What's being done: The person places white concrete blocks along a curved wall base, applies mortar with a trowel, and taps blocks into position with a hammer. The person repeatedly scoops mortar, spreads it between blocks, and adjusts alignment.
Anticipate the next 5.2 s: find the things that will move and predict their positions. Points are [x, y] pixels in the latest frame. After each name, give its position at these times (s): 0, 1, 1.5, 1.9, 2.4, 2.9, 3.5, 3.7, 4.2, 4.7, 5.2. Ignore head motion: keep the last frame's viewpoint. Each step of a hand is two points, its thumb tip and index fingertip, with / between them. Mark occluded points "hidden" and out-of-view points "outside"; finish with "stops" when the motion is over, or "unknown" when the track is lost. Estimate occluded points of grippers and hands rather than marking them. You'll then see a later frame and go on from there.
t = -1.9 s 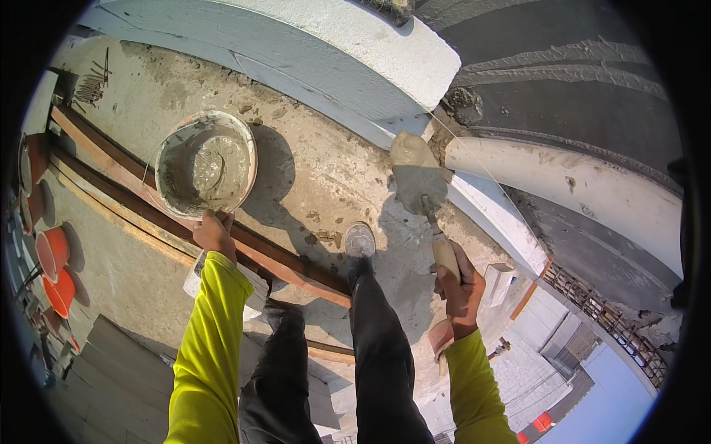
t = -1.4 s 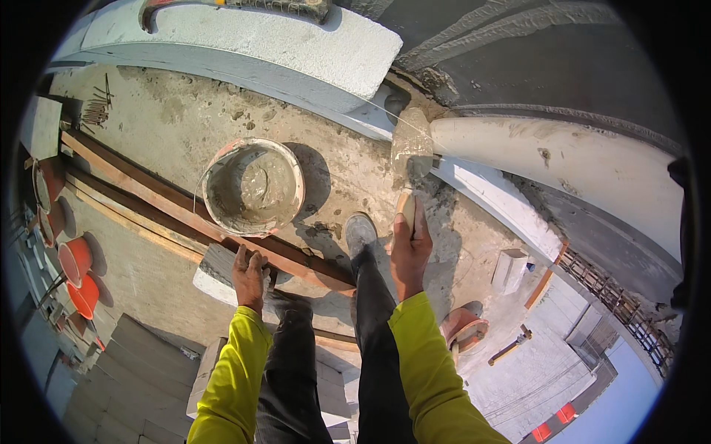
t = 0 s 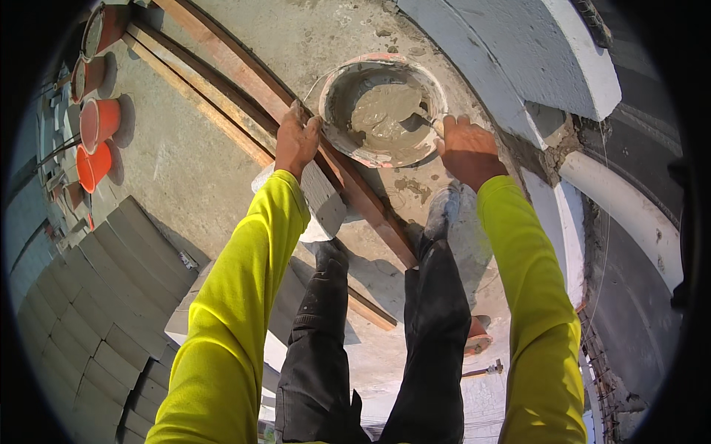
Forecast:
mortar-caked bucket: [383, 111] [405, 130] [383, 116] stops
wooden-handled trowel: [413, 117] [384, 156] [450, 182] [491, 107] [508, 108] [495, 136] [406, 136] [365, 131] [411, 187] [472, 126] [499, 117]
left hand: [314, 115]/[300, 101] [348, 155]/[347, 140] [305, 122]/[301, 125] [312, 217]/[294, 175] [290, 328]/[271, 296] [297, 324]/[279, 290] [299, 333]/[278, 303] [298, 339]/[279, 310] [295, 328]/[282, 296] [302, 314]/[302, 280] [302, 319]/[300, 284]
right hand: [452, 140]/[453, 126] [409, 191]/[416, 166] [454, 223]/[474, 204] [488, 158]/[517, 148] [508, 161]/[530, 144] [502, 196]/[536, 180] [426, 175]/[428, 158] [388, 153]/[386, 151] [431, 237]/[440, 207] [487, 192]/[519, 176] [507, 181]/[540, 170]

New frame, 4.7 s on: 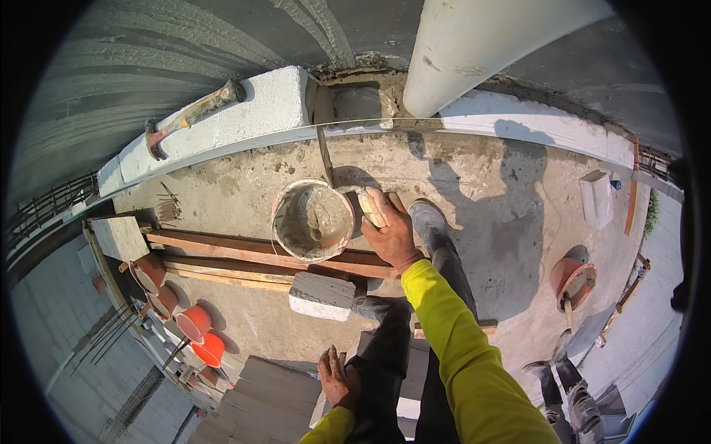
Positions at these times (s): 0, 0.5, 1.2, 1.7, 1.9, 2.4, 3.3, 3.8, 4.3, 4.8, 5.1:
wooden-handled trowel: [337, 183] [343, 155] [352, 207] [328, 225] stops
short white concrete block: [321, 296] [321, 296] [321, 296] [321, 296] [321, 296] [335, 319] [374, 296] [226, 115] [339, 69] [376, 93] [370, 99]
left hand: [350, 366]/[332, 346] [353, 369]/[335, 349] [354, 369]/[335, 349] [357, 363]/[330, 358] [321, 316]/[324, 320] [307, 338]/[329, 317] [356, 301]/[375, 287] [363, 367]/[367, 358] [395, 382]/[391, 374] [399, 379]/[396, 373] [401, 369]/[394, 363]
right hand: [366, 219]/[369, 186] [375, 194]/[376, 163] [379, 244]/[378, 212] [355, 254]/[367, 227] [355, 308]/[354, 276] [351, 314]/[355, 306] [422, 341]/[357, 280] [335, 160]/outside [369, 71]/outside [385, 92]/[331, 30] [380, 103]/[331, 42]

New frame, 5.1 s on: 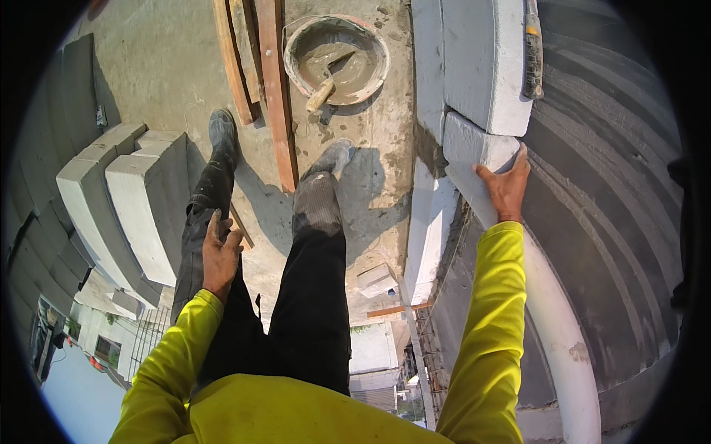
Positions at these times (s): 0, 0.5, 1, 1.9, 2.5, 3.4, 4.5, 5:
short white concrete block: [478, 153] [477, 149] [480, 139] [478, 152] [501, 170] [487, 160] [483, 146] [486, 151]
red-shafted claw hammer: [532, 39] [532, 39] [532, 39] [532, 36] [381, 263] [406, 178] [416, 159] [399, 202]
left hand: [235, 229]/[219, 211] [340, 190]/[329, 166] [500, 157]/[455, 137] [486, 148]/[458, 140] [490, 156]/[509, 151] [497, 145]/[499, 142] [495, 127]/[511, 138] [493, 133]/[520, 140]
right hand: [478, 165]/[524, 144] [471, 159]/[522, 140] [482, 156]/[522, 140] [519, 44]/[528, 33] [355, 275]/[365, 271] [388, 195]/[396, 191] [421, 158]/[416, 143] [383, 195]/[378, 190]

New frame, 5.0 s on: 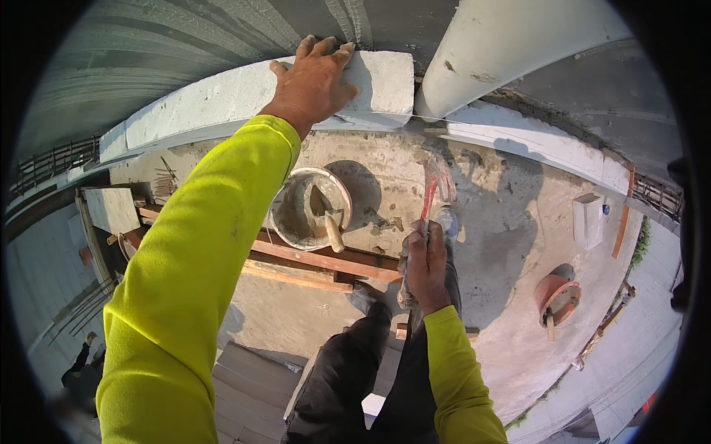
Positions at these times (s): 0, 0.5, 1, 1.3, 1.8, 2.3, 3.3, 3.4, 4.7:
red-shafted claw hammer: [425, 216] [421, 114] [424, 115] [422, 114] [421, 118] [419, 111] [444, 109] [447, 108] [420, 219]
left hand: [347, 84]/[350, 44] [350, 88]/[342, 50] [348, 89]/[339, 51] [350, 90]/[339, 54] [351, 88]/[340, 55] [350, 91]/[337, 55] [401, 138]/[393, 109] [400, 138]/[392, 109] [391, 324]/[376, 308]
right hand: [413, 231]/[410, 232] [423, 153]/[432, 118] [425, 144]/[429, 118] [428, 145]/[431, 114] [425, 144]/[427, 115] [426, 138]/[427, 106] [444, 119]/[439, 96] [447, 121]/[442, 98] [422, 234]/[424, 217]

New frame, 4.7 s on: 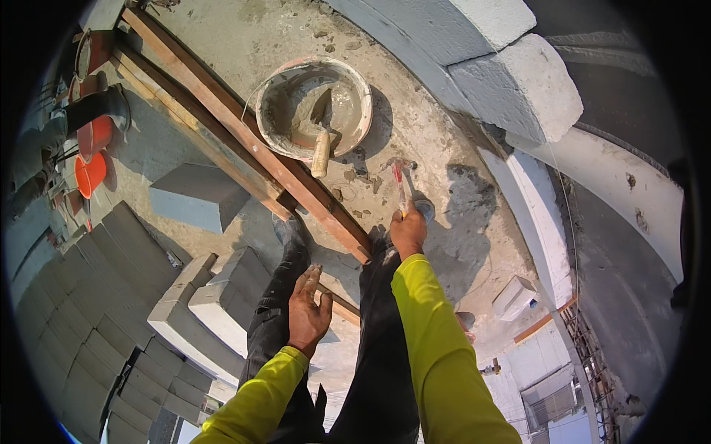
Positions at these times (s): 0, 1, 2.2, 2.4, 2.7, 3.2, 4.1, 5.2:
mortar-caked bucket: [314, 109] [314, 109] [317, 108] [339, 110] [387, 200] [421, 275] [474, 247] [450, 229]
wooden-handled trowel: [322, 127] [324, 120] [372, 179] [394, 196] [506, 243] [527, 187] [546, 261] [472, 262]
red-shafted claw hammer: [403, 198] hidden [399, 172] stops
left hand: [327, 291]/[320, 264] [326, 290]/[323, 274] [264, 123]/[266, 124] [291, 132]/[290, 118] [321, 210]/[325, 183] [366, 293]/[366, 262] [424, 244]/[434, 221] [405, 200]/[393, 199]
right hand: [396, 213]/[407, 198] [324, 148]/[343, 136] [366, 221]/[379, 201] [384, 243]/[398, 224] [467, 269]/[476, 260] [503, 209]/[515, 201] [537, 272]/[528, 268] [462, 295]/[460, 279]

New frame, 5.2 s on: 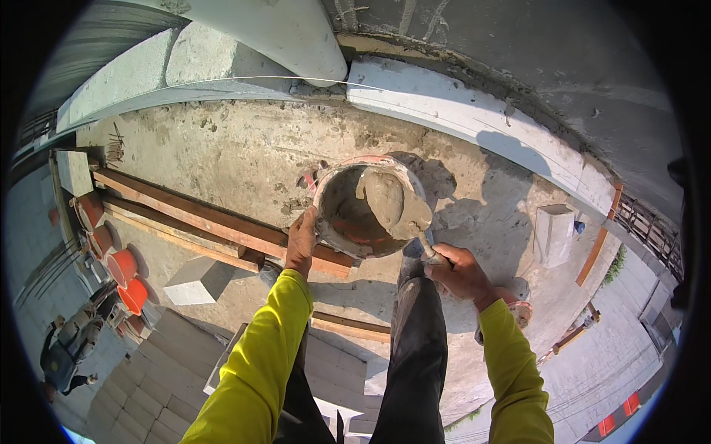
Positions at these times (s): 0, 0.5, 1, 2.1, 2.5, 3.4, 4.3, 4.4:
wooden-handled trowel: [416, 225] [411, 116] [378, 118] [387, 118] [393, 157] [475, 177] [402, 252] [436, 241]
left hand: [311, 206]/[319, 209] [285, 288]/[276, 275] [262, 323]/[257, 312] [280, 313]/[275, 302] [278, 315]/[269, 300] [300, 214]/[295, 212] [324, 208]/[324, 203] [309, 208]/[309, 204]
right hand: [427, 270]/[424, 252] [397, 150]/[403, 143] [365, 143]/[373, 143] [375, 146]/[395, 139] [394, 171]/[387, 180] [468, 207]/[468, 206] [423, 285]/[422, 269] [447, 278]/[448, 259]

